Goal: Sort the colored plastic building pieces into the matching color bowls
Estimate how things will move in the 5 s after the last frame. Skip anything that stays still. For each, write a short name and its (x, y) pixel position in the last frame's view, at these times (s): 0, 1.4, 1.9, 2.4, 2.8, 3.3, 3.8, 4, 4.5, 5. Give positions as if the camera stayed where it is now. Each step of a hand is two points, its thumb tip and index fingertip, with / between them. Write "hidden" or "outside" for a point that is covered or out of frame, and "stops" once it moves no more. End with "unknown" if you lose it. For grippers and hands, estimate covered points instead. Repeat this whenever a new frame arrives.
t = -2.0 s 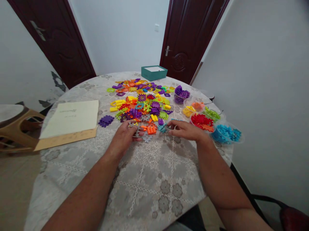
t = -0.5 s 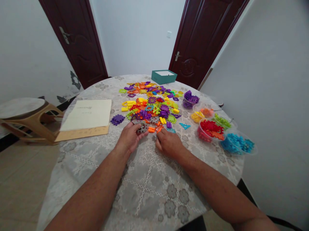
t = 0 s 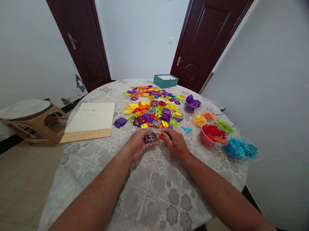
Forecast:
bunch of gray building pieces: (150, 137) (142, 128) (149, 134) (151, 133) (151, 132) (149, 131) (152, 134) (153, 137) stops
left hand: (151, 130)/(153, 130) (144, 128)/(141, 126) (149, 132)/(148, 129) (151, 132)/(149, 129) (151, 133)/(148, 128) (150, 132)/(146, 128) (150, 130)/(149, 129) (152, 133)/(153, 132) (148, 128)/(157, 131) (149, 128)/(157, 130)
right hand: (163, 134)/(160, 132) (166, 126)/(170, 131) (165, 129)/(166, 132) (161, 140)/(156, 136) (168, 134)/(162, 129) (154, 143)/(151, 131) (160, 142)/(158, 130) (160, 141)/(159, 128) (161, 138)/(161, 128) (157, 142)/(156, 131)

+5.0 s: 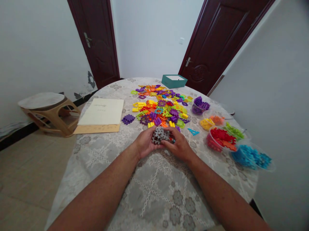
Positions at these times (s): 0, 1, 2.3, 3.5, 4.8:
bunch of gray building pieces: (161, 135) (160, 136) (165, 133) (169, 129) (169, 134)
left hand: (157, 127)/(164, 129) (156, 126)/(165, 128) (168, 135)/(163, 122) (168, 132)/(165, 127) (167, 136)/(168, 135)
right hand: (164, 141)/(164, 130) (161, 144)/(160, 133) (167, 135)/(166, 132) (171, 133)/(170, 126) (171, 135)/(169, 131)

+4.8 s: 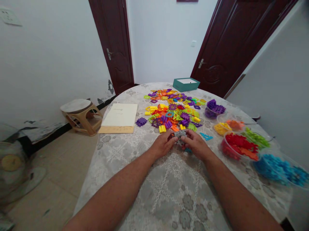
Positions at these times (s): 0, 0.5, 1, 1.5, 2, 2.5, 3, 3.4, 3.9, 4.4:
bunch of gray building pieces: (180, 137) (212, 130) (248, 100) (231, 107) hidden hidden hidden hidden hidden hidden
light blue lattice square piece: hidden (190, 145) (190, 145) (190, 145) (190, 145) (190, 145) (185, 144) (175, 140) (173, 139) (176, 138)
right hand: (181, 138)/(180, 134) (215, 130)/(214, 125) (244, 101)/(249, 99) (238, 101)/(241, 99) (219, 119)/(214, 117) (192, 150)/(194, 142) (191, 150)/(190, 150) (190, 145)/(190, 138) (191, 146)/(194, 140) (198, 143)/(195, 142)

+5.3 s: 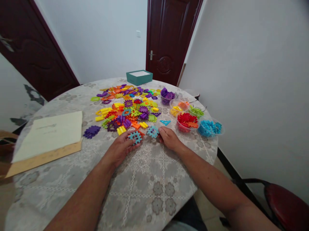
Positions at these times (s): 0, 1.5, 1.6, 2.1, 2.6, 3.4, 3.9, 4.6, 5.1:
light blue lattice square piece: (135, 137) (134, 142) (130, 138) (138, 144) (118, 135) (118, 133) (119, 133) (120, 135) (129, 141)
light blue square piece: (153, 132) (145, 140) (145, 140) (142, 145) (121, 133) (120, 132) (121, 132) (123, 133) (133, 140)
left hand: (138, 139)/(138, 132) (135, 133)/(137, 132) (132, 132)/(132, 130) (141, 140)/(142, 135) (117, 133)/(117, 127) (119, 134)/(116, 128) (120, 133)/(119, 128) (120, 134)/(119, 129) (131, 141)/(131, 130)
right hand: (159, 129)/(160, 137) (151, 136)/(152, 145) (152, 136)/(152, 144) (146, 143)/(148, 147) (152, 146)/(150, 141) (149, 128)/(147, 127) (157, 121)/(155, 115) (153, 125)/(152, 123) (150, 126)/(149, 118)

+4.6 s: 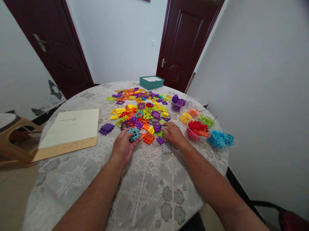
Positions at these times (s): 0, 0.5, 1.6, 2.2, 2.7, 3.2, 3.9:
light blue lattice square piece: (134, 134) (142, 141) (143, 144) stops
light blue square piece: (135, 133) (143, 141) hidden hidden hidden hidden hidden
bunch of purple lattice pieces: (157, 127) (161, 125) (150, 129) (143, 131) (147, 131) (176, 100) (180, 98)
left hand: (134, 133)/(133, 129) (143, 142)/(143, 131) (148, 137)/(146, 130) (140, 132)/(141, 129) (145, 134)/(145, 129) (144, 135)/(144, 132) (144, 137)/(146, 136)
right hand: (164, 129)/(162, 126) (160, 130)/(160, 122) (153, 131)/(152, 131) (150, 132)/(149, 129) (147, 137)/(147, 133) (178, 102)/(178, 101) (178, 99)/(182, 98)

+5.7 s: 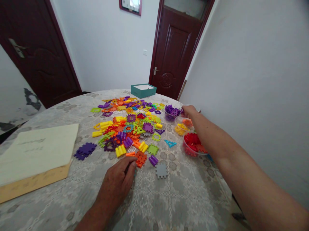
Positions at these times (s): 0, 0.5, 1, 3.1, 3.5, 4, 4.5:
purple double-tube piece: (154, 160) (154, 160) (154, 160) (154, 160) (154, 160) (154, 160) (150, 167)

